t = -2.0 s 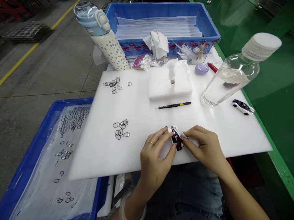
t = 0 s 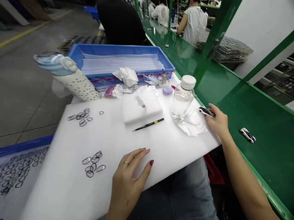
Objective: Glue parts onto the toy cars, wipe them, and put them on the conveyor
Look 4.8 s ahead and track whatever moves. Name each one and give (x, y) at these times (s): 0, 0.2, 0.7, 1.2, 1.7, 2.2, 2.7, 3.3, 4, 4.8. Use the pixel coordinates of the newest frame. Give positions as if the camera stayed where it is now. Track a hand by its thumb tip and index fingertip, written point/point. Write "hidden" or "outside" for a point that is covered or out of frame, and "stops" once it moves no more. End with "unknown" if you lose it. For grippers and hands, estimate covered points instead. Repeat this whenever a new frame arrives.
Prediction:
black and white toy car: (207, 112) (178, 134) (153, 159) (160, 157) (159, 155) (159, 155) (159, 155) (157, 154) (149, 155) (149, 155)
clear glue syringe: (142, 102) (142, 102) (142, 104) (163, 133) (175, 139) (175, 142) (173, 144) (139, 101) stops
white wiping cloth: (192, 124) (192, 124) (192, 124) (192, 124) (192, 124) (192, 124) (192, 124) (185, 124) (188, 174) (179, 176)
small black-rimmed clear window part: (101, 168) (101, 168) (101, 168) (101, 168) (101, 168) (101, 168) (101, 168) (101, 168) (101, 168) (130, 163)
left hand: (149, 160)/(150, 151) (152, 163)/(153, 145) (152, 168)/(157, 153) (161, 162)/(161, 147) (161, 158)/(161, 149) (160, 159)/(160, 149) (160, 158)/(161, 148) (158, 161)/(159, 147) (176, 159)/(180, 160) (94, 165)/(105, 161)
right hand: (207, 116)/(208, 105) (188, 138)/(182, 128) (140, 106)/(143, 106) (174, 135)/(166, 141) (191, 123)/(178, 147) (190, 126)/(176, 151) (185, 134)/(175, 156) (180, 118)/(176, 118) (181, 149)/(182, 158) unknown

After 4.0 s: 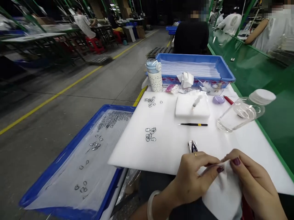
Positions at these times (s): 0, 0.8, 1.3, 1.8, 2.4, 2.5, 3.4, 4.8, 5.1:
black and white toy car: (193, 148) (193, 148) (193, 148) (193, 148) (193, 148) (193, 148) (195, 149) (193, 155) (194, 154)
white wiping cloth: (223, 193) (212, 187) (206, 183) (215, 169) (208, 154) (203, 154) (201, 152) (204, 156) (202, 159)
small black-rimmed clear window part: (153, 139) (174, 146) (194, 153) (185, 151) (184, 152) (185, 152) hidden hidden hidden
left hand: (224, 166)/(226, 170) (153, 135)/(159, 136) (194, 153)/(199, 150) (185, 150)/(189, 151) (186, 151)/(186, 148) (186, 151)/(187, 149) (195, 156)/(198, 151) (193, 158)/(194, 145) (190, 155)/(196, 145)

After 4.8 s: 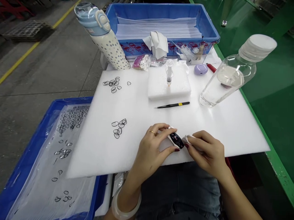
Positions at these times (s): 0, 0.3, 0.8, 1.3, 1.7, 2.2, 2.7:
white wiping cloth: (187, 140) (184, 143) (193, 141) (193, 141) (185, 143) (202, 134) (214, 123)
left hand: (176, 143)/(176, 130) (172, 142)/(177, 130) (173, 141)/(175, 131) (172, 142)/(176, 131) (170, 140)/(175, 133) (171, 139)/(176, 133) (171, 138)/(177, 132)
right hand: (190, 143)/(185, 141) (187, 146)/(181, 144) (196, 143)/(191, 142) (193, 144)/(189, 141) (190, 146)/(184, 145) (204, 138)/(197, 130) (183, 143)/(181, 138)

